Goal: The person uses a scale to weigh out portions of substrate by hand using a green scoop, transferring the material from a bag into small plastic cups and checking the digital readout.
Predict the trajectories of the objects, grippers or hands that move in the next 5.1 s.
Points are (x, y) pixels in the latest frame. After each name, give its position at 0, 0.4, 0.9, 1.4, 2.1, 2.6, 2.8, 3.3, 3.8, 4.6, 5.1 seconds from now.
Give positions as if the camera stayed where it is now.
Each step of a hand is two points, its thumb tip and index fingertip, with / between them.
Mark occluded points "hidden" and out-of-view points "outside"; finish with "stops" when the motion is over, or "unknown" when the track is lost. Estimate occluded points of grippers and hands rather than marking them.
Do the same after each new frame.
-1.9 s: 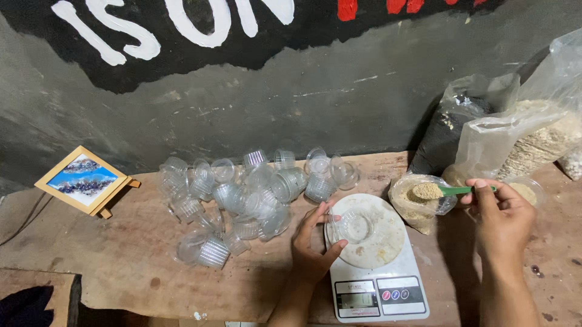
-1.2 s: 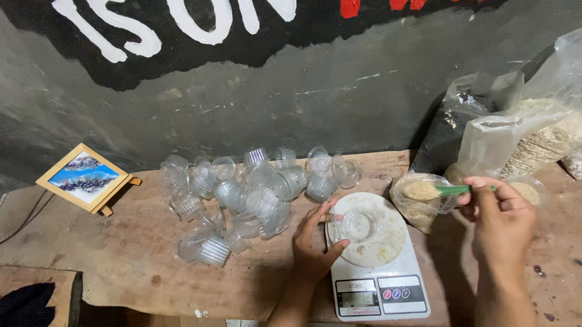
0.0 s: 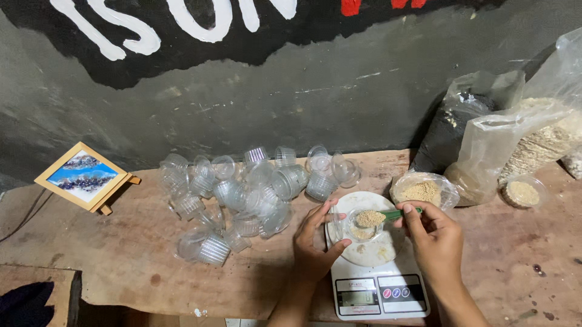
green plastic scoop: (386, 215) (386, 215) (384, 216) (387, 217) (375, 224) (377, 223) (384, 219) (464, 190) (465, 210) (467, 236) (470, 218)
small open plastic bag of tan grain: (423, 194) (423, 194) (423, 194) (423, 194) (423, 194) (423, 194) (423, 194) (423, 194) (417, 202) (449, 262) (442, 248)
left hand: (349, 238)/(329, 204) (350, 239)/(330, 204) (350, 239)/(329, 203) (352, 240)/(331, 205) (352, 239)/(332, 205) (351, 237)/(330, 203) (353, 240)/(331, 200) (342, 253)/(326, 235) (407, 282)/(407, 271) (438, 267)/(431, 270) (415, 243)/(411, 246)
right hand: (406, 207)/(400, 206) (404, 208)/(397, 207) (399, 211)/(393, 208) (405, 217)/(400, 211) (390, 237)/(382, 233) (390, 231)/(383, 227) (409, 223)/(401, 217) (487, 165)/(478, 168) (425, 193)/(439, 197) (450, 238)/(475, 255) (450, 215)/(450, 225)

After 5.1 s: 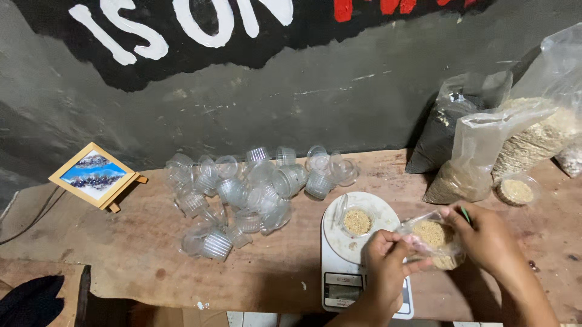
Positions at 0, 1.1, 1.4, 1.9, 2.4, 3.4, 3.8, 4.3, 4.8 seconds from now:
green plastic scoop: (465, 214) (500, 249) (484, 237) (457, 189) (448, 179) (465, 180) (470, 194) (483, 198) (451, 196)
small open plastic bag of tan grain: (433, 240) (438, 231) (435, 224) (419, 216) (412, 211) (425, 205) (429, 203) (411, 196) (411, 196)
white digital kitchen scale: (364, 255) (364, 255) (364, 255) (365, 255) (354, 249) (371, 245) stops
left hand: (410, 237)/(407, 241) (415, 246)/(407, 228) (411, 254)/(402, 231) (371, 312)/(329, 259) (348, 307)/(311, 246) (369, 306)/(324, 242) (370, 301)/(323, 242) (322, 229)/(315, 210) (315, 203)/(324, 202)
right hand: (445, 211)/(445, 222) (461, 234)/(458, 241) (459, 214)/(453, 218) (437, 186)/(435, 196) (431, 183)/(426, 193) (448, 182)/(449, 170) (443, 200)/(458, 181) (528, 172)/(498, 187) (456, 181)/(462, 197)

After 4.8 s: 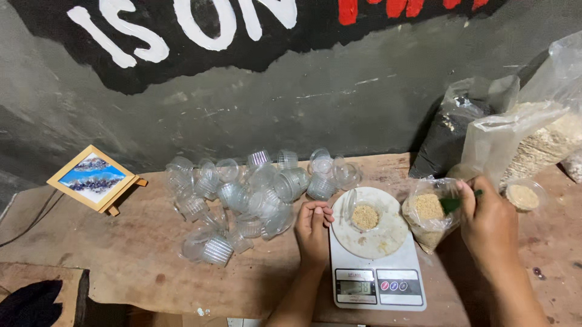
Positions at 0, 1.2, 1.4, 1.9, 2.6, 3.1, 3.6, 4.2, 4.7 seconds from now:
green plastic scoop: (457, 202) (456, 202) (456, 202) (458, 197) (394, 204) (387, 207) (380, 211) (393, 204) (427, 196)
right hand: (461, 186)/(468, 203) (503, 191)/(495, 218) (506, 192)/(497, 220) (511, 188)/(497, 215) (426, 193)/(430, 219) (402, 204)/(411, 218) (389, 212)/(403, 224) (416, 214)/(421, 225) (465, 215)/(463, 224)

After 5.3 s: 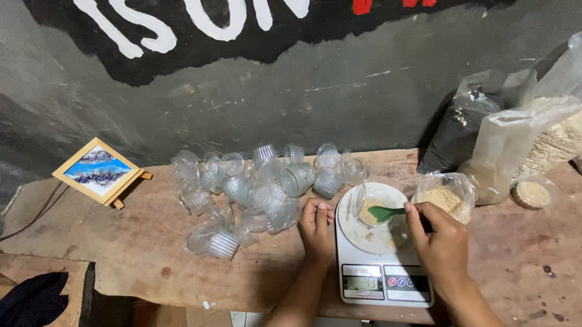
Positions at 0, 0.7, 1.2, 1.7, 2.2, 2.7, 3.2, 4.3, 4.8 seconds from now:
green plastic scoop: (390, 213) (399, 208) (400, 207) (400, 206) (399, 207) (405, 203) (384, 213) (394, 207) (459, 200)
right hand: (409, 209)/(411, 221) (429, 203)/(428, 223) (429, 203)/(428, 218) (430, 203)/(431, 218) (423, 206)/(421, 215) (440, 214)/(439, 224) (403, 213)/(407, 222) (419, 204)/(419, 214) (502, 205)/(498, 229)

